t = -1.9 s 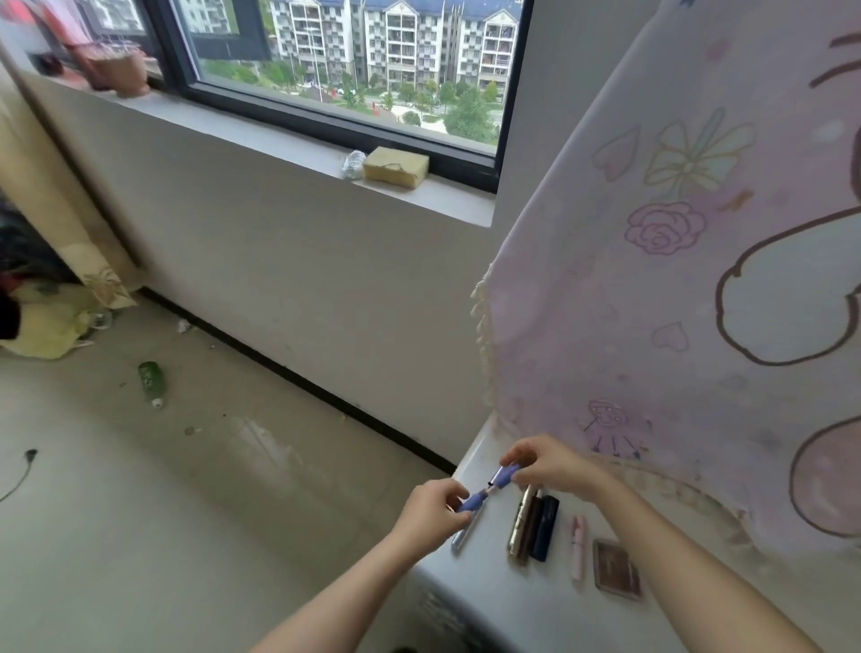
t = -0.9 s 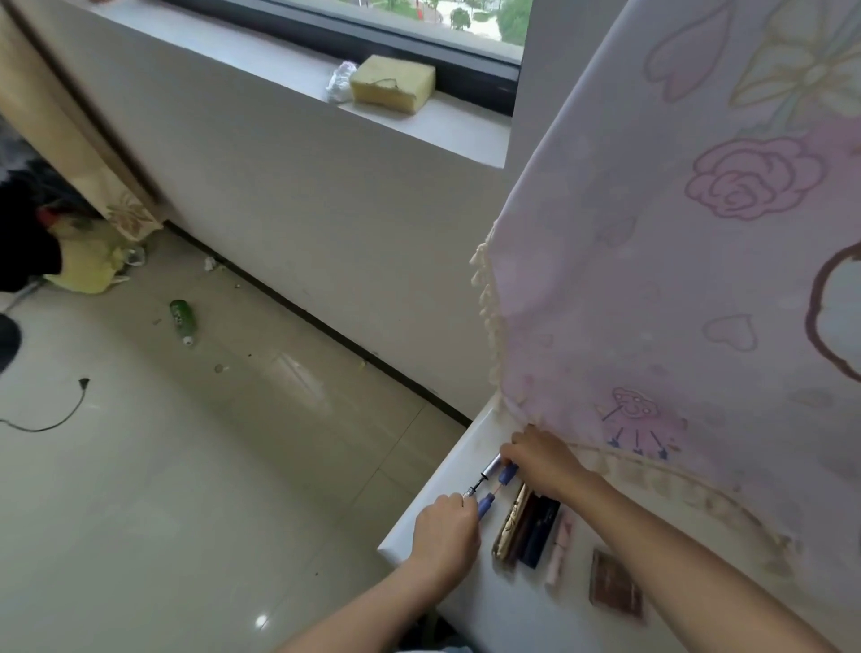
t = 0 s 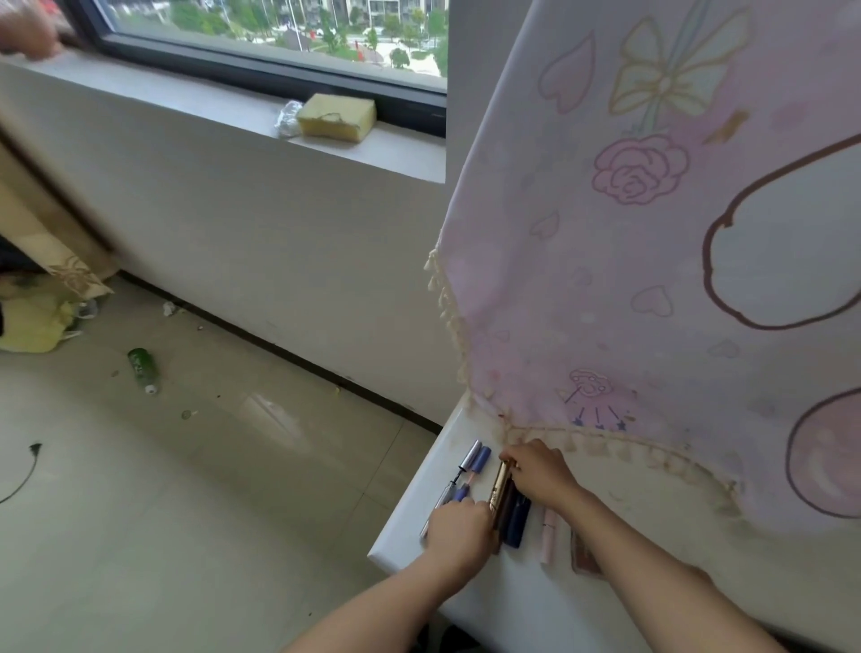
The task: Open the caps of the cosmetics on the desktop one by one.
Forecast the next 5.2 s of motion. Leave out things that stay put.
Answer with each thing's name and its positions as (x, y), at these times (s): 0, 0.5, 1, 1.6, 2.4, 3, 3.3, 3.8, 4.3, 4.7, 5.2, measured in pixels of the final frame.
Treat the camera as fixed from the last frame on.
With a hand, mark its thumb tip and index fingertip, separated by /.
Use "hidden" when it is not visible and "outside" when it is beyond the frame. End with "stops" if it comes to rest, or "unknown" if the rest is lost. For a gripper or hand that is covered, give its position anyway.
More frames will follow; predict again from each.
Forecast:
gold mascara tube: (498, 490) (500, 504) (490, 525) (436, 436) (390, 446) (379, 448) (384, 446) (389, 444) (394, 460) (399, 475) (450, 512)
left hand: (488, 527)/(476, 518) (486, 526)/(481, 530) (486, 544)/(475, 546) (421, 457)/(413, 465) (391, 450)/(349, 453) (386, 457)/(337, 475) (382, 446)/(340, 456) (382, 450)/(342, 458) (385, 463)/(345, 469) (398, 476)/(360, 474) (440, 531)/(410, 526)
right hand: (520, 461)/(500, 448) (519, 475)/(502, 459) (492, 495)/(485, 485) (484, 412)/(479, 408) (412, 398)/(434, 438) (400, 443)/(384, 448) (406, 407)/(429, 450) (415, 440)/(410, 444) (398, 469)/(398, 439) (416, 460)/(421, 456) (492, 519)/(479, 505)

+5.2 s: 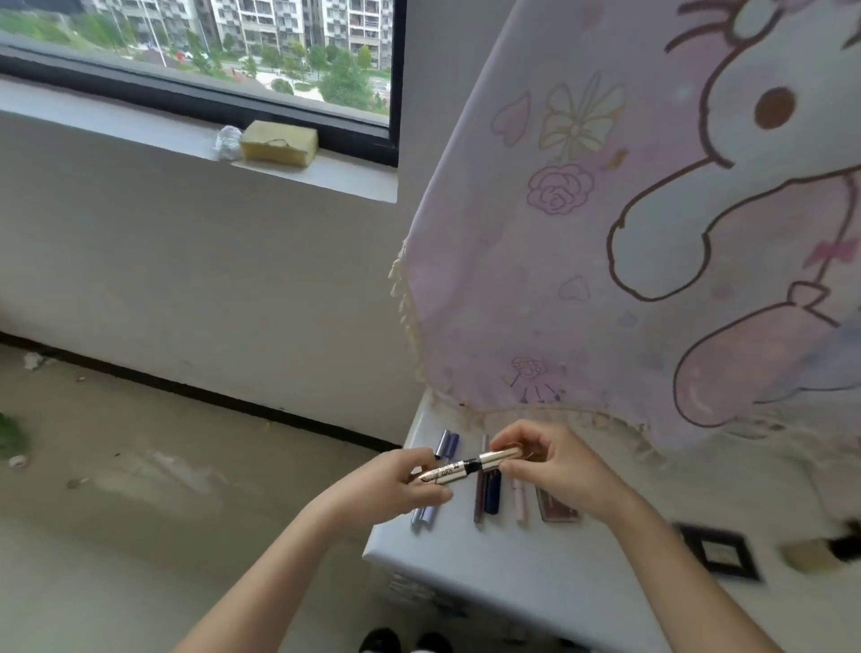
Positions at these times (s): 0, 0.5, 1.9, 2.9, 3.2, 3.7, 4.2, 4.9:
gold mascara tube: (463, 469) (506, 512) (487, 529) (458, 490) stops
maroon lip gloss with silver cap: (480, 493) (480, 493) (480, 493) (480, 493) (480, 493) (480, 493) (488, 476) (558, 435)
left hand: (452, 491)/(429, 490) (506, 503)/(496, 557) (475, 560)/(477, 549) (454, 513)/(454, 525) (461, 510)/(453, 517) (479, 520)/(484, 531) (476, 525)/(483, 533) (521, 461)/(508, 443)
right hand: (496, 468)/(488, 455) (569, 511)/(570, 500) (523, 494)/(508, 486) (472, 453)/(446, 445) (476, 451)/(449, 444) (487, 445)/(473, 442) (496, 444)/(477, 435) (587, 409)/(584, 409)

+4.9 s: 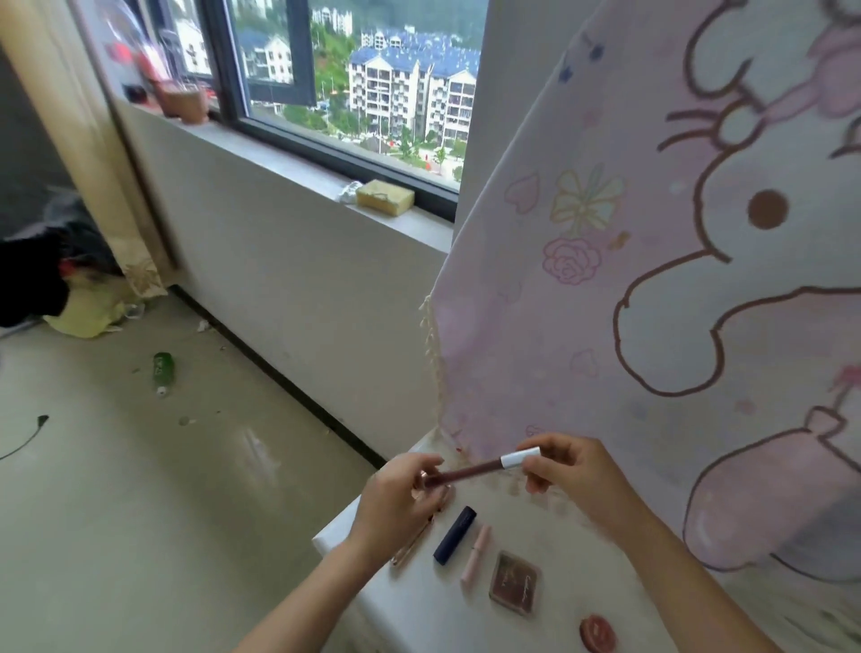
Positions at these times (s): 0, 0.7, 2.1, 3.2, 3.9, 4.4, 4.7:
maroon lip gloss with silver cap: (478, 469) (496, 482) (464, 480) (461, 503) (457, 515) (440, 520) (434, 522)
left hand: (445, 487)/(445, 470) (451, 476)/(456, 469) (418, 472)/(424, 478) (415, 507)/(426, 507) (421, 534)/(424, 541) (426, 590)/(413, 571) (411, 563)/(406, 571)
right hand: (524, 462)/(514, 457) (547, 455)/(574, 487) (495, 476)/(504, 457) (512, 496)/(503, 487) (501, 490)/(489, 481) (474, 486)/(457, 483) (465, 491)/(450, 489)

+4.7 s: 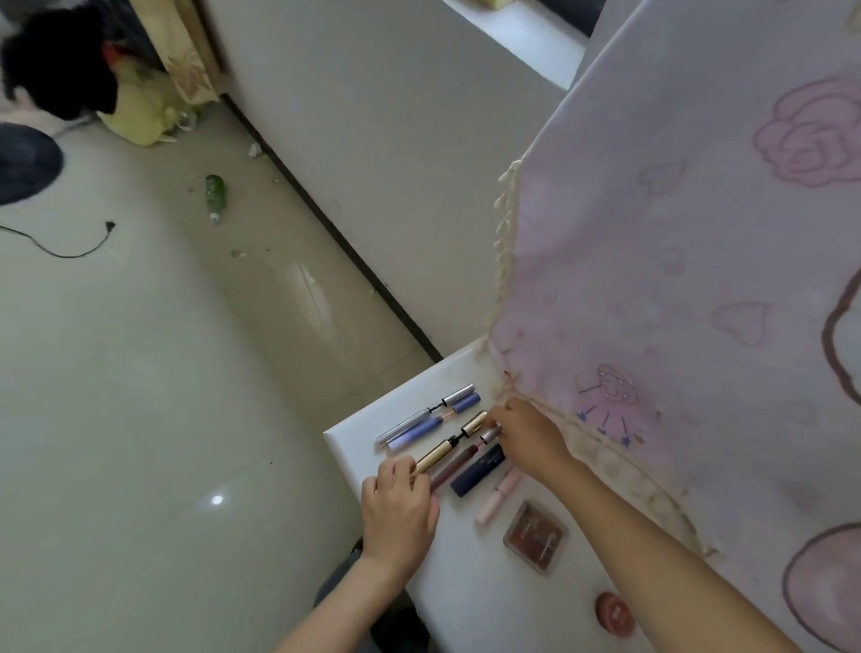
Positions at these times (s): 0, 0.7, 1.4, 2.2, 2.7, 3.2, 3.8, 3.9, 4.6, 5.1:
navy cosmetic bottle with white tip: (470, 478) (474, 473) (507, 471) (440, 529) (429, 478) (408, 511) (446, 535) (442, 537) (454, 539) (457, 533)
navy bottle cap: (494, 456) (500, 461) (561, 471) (502, 574) (565, 587) (503, 595) (507, 644) stops
left hand: (423, 492)/(417, 495) (453, 486)/(454, 483) (509, 468)/(520, 444) (454, 544)/(477, 498) (425, 499)/(444, 482) (409, 527)/(424, 531) (445, 547)/(472, 554) (445, 549)/(472, 565) (458, 558)/(478, 552) (460, 546)/(482, 515)
right hand: (504, 425)/(486, 415) (504, 452)/(490, 437) (546, 479)/(541, 460) (490, 554)/(483, 561) (550, 563)/(549, 546) (501, 576)/(506, 578) (463, 542)/(464, 535) (461, 531)/(483, 522) (453, 554)/(474, 511) (471, 544)/(465, 527)

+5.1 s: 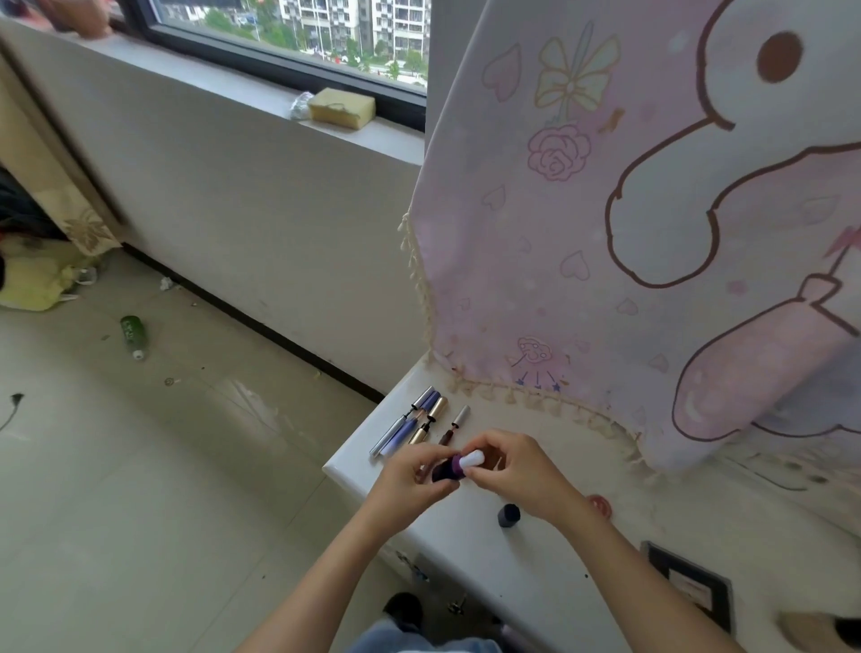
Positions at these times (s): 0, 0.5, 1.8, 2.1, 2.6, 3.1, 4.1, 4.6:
navy bottle cap: (509, 514) hidden (512, 452) (482, 424) (471, 430) stops
slim pink lipstick: (480, 454) (480, 454) (480, 454) (480, 454) (480, 454) (482, 454) (555, 396) (589, 364)
pink lipstick cap: hidden hidden hidden hidden hidden hidden (531, 400) (457, 386)
left hand: (458, 474)/(466, 447) (413, 536)/(396, 475) (408, 540)/(378, 500) (409, 548)/(381, 503) (411, 552)/(382, 507) (409, 508)/(380, 466) (534, 405)/(518, 409) (469, 399)/(465, 407)
right hand: (464, 461)/(456, 454) (457, 472)/(457, 467) (503, 466)/(518, 457) (490, 431)/(484, 421) (479, 439)/(466, 439) (497, 443)/(490, 435) (569, 383)/(569, 389) (601, 342)/(601, 364)

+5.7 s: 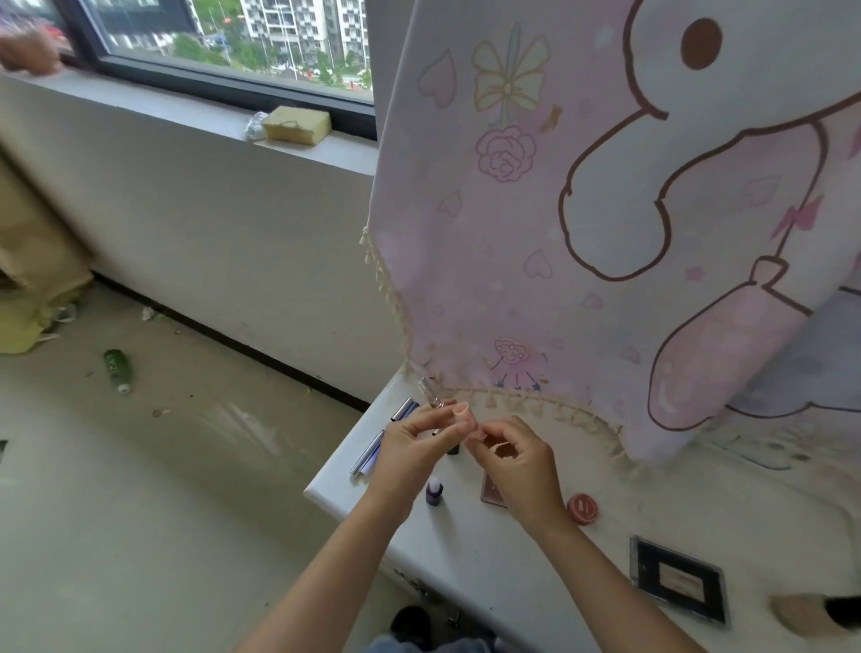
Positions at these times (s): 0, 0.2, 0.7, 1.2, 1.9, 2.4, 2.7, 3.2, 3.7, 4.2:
slim pink lipstick: (433, 396) (391, 405) (346, 434) (374, 435) (477, 453) (472, 487) stops
pink lipstick cap: (465, 417) (499, 412) (477, 444) (474, 448) stops
square brown blush compact: (494, 490) (494, 490) (494, 490) (494, 490) (494, 490) (494, 490) (494, 490) (499, 482) (539, 459) (760, 563)
left hand: (467, 423)/(470, 415) (427, 434)/(421, 415) (380, 453)/(378, 437) (374, 459)/(381, 460) (468, 473)/(457, 458) (389, 561)/(377, 517) (387, 527)/(375, 493) (384, 470)/(372, 439) (453, 434)/(451, 403) (740, 616)/(716, 493)
right hand: (463, 432)/(468, 439) (496, 426)/(494, 425) (478, 440)/(480, 441) (473, 444)/(477, 439) (478, 451)/(474, 445) (473, 487)/(471, 489) (469, 488)/(470, 484) (490, 511)/(499, 455) (528, 478)/(539, 445) (739, 576)/(746, 543)

